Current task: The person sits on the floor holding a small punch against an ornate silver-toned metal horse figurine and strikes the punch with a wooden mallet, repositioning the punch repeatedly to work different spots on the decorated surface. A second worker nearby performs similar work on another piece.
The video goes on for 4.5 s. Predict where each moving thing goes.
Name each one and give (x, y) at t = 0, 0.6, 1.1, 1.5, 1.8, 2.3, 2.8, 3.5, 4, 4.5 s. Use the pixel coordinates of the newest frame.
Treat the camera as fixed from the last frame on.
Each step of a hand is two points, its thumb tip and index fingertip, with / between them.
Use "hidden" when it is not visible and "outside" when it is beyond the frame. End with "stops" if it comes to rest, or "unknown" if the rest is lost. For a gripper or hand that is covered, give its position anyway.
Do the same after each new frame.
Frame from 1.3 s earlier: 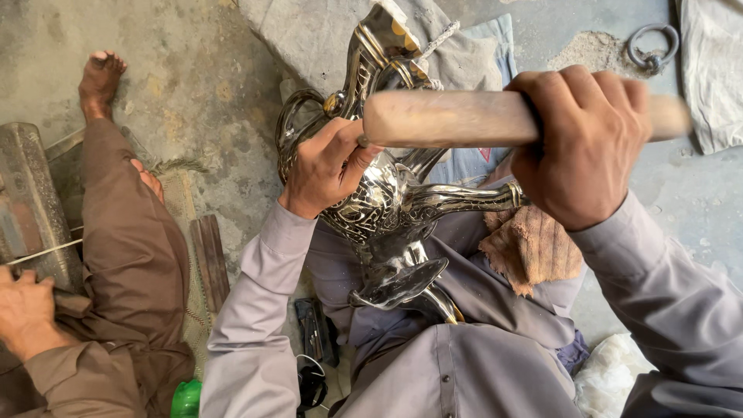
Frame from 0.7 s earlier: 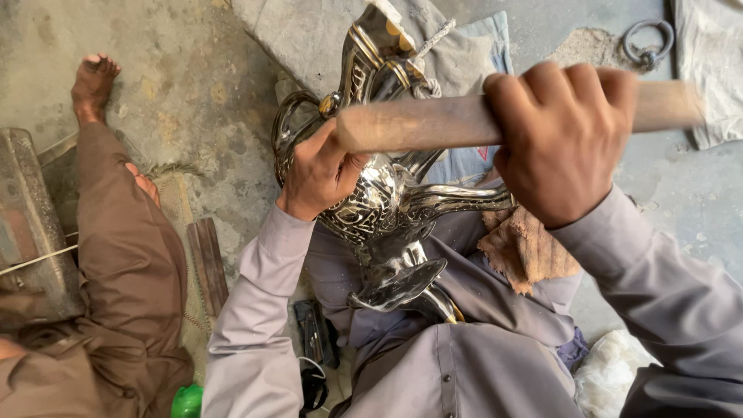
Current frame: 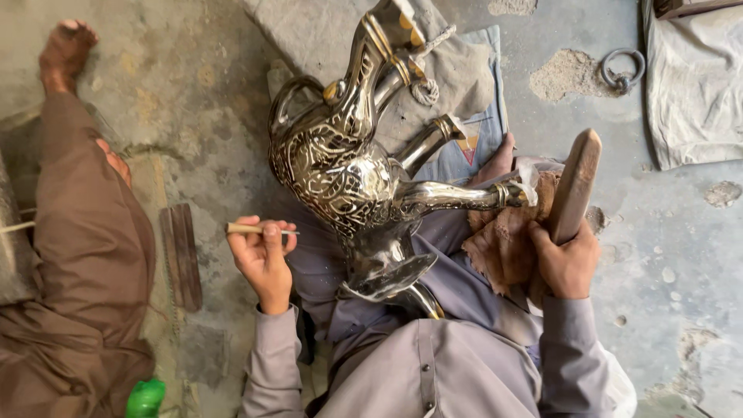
wooden mallet stick: (565, 215) (575, 200) (579, 201) (585, 155) (400, 210) (418, 217) (418, 220) (350, 250) (359, 244) (413, 216)
small metal-tipped punch: (262, 230) (307, 234) (317, 220) (342, 218) hidden hidden hidden hidden hidden hidden
left hand: (270, 224)/(256, 217) (309, 233)/(303, 220) (327, 220)/(307, 202) (363, 214)/(342, 206) (362, 205)/(347, 198) (365, 215)/(356, 198) (370, 213)/(358, 201) (348, 197)/(361, 198) (351, 200)/(367, 203) (354, 206)/(365, 204)
right hand: (536, 221)/(555, 214) (543, 209)/(551, 206) (543, 211)/(553, 206) (519, 226)/(568, 180) (443, 221)/(456, 184) (435, 214)/(435, 198) (435, 211)/(435, 193) (426, 217)/(414, 191) (426, 205)/(406, 189) (424, 214)/(407, 188)

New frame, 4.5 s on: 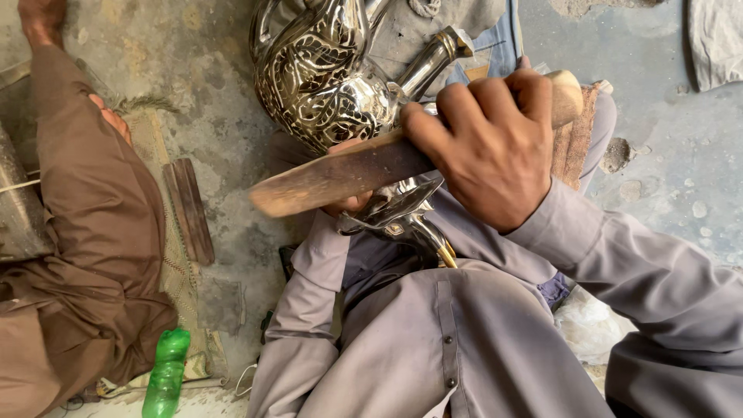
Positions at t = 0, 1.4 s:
wooden mallet stick: (418, 146) (480, 101)
left hand: (359, 153)/(370, 150) (318, 143)/(303, 127)
right hand: (430, 144)/(410, 113) (490, 155)/(514, 102)

